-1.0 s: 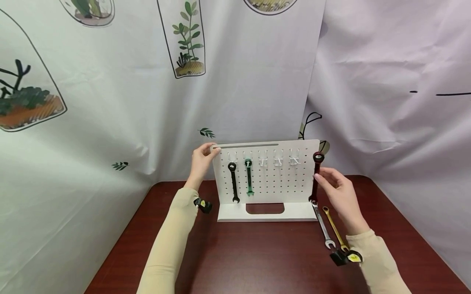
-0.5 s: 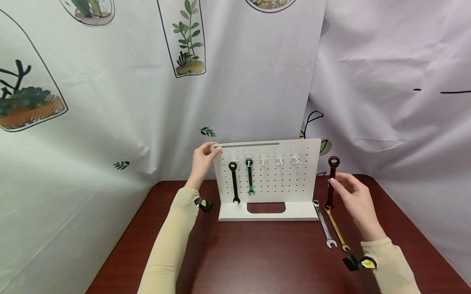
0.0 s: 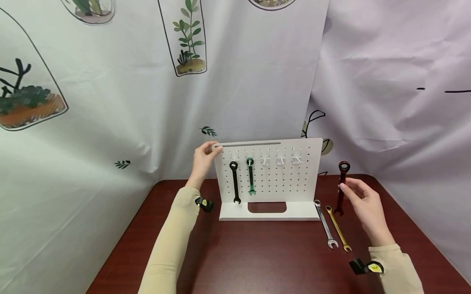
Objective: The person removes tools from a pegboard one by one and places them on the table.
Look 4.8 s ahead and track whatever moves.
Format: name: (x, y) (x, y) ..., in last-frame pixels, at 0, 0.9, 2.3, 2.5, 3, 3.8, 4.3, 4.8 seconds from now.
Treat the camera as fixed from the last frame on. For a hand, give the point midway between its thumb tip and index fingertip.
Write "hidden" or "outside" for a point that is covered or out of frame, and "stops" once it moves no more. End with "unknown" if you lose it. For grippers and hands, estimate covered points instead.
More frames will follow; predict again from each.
red combination wrench: (341, 189) (348, 201) (348, 218) (347, 219) stops
right hand: (342, 185) (348, 194) (345, 211) (344, 212) (343, 214) (344, 215) stops

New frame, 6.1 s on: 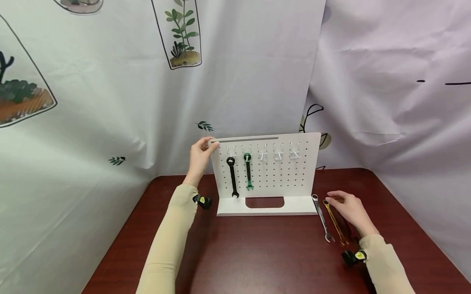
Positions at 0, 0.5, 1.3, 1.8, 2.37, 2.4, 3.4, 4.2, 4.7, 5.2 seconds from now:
right hand: (327, 199) (310, 188) (280, 176) (268, 173) (259, 172) (259, 173) (246, 171) (243, 176) (245, 171) (244, 171)

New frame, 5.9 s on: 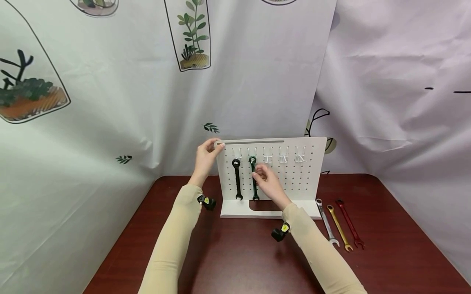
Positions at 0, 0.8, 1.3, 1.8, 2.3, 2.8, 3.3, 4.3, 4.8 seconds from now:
green combination wrench: (254, 179) (254, 182) (255, 184) (261, 184) (281, 182) (302, 181) (330, 183) (366, 199) (368, 207)
right hand: (250, 173) (250, 176) (251, 178) (258, 178) (279, 176) (301, 174) (329, 175) (363, 188) (365, 196)

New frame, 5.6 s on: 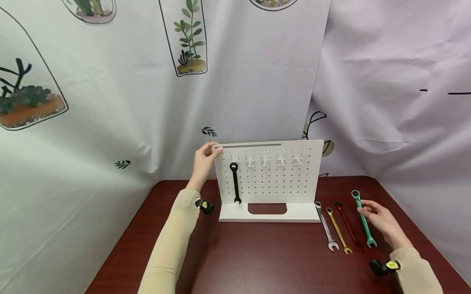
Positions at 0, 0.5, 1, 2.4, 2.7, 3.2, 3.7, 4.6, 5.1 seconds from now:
right hand: (361, 207) (359, 209) (356, 213) (357, 216) (358, 217) (358, 218) (359, 216) (339, 199) (321, 193)

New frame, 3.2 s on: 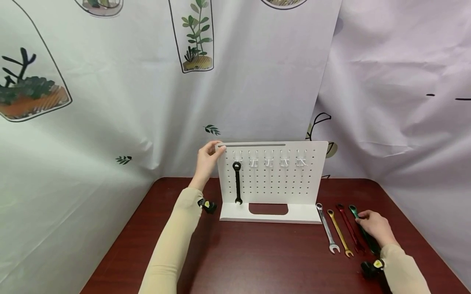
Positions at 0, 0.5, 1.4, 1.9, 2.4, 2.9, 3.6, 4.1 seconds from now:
right hand: (360, 221) (361, 219) (341, 201) (324, 195) (304, 190) (286, 184) (266, 182) (253, 183)

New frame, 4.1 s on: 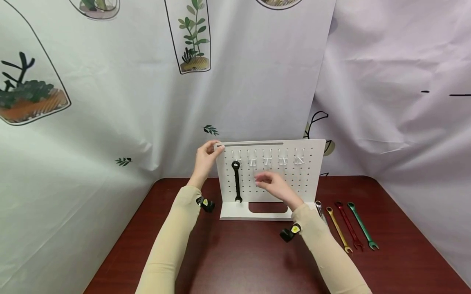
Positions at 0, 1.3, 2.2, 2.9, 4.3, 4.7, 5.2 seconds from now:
black combination wrench: (237, 181) (237, 181) (237, 184) (237, 184) (235, 184) (242, 176) (262, 163)
right hand: (252, 181) (233, 174) (233, 184) (233, 185) (230, 185) (237, 177) (258, 164)

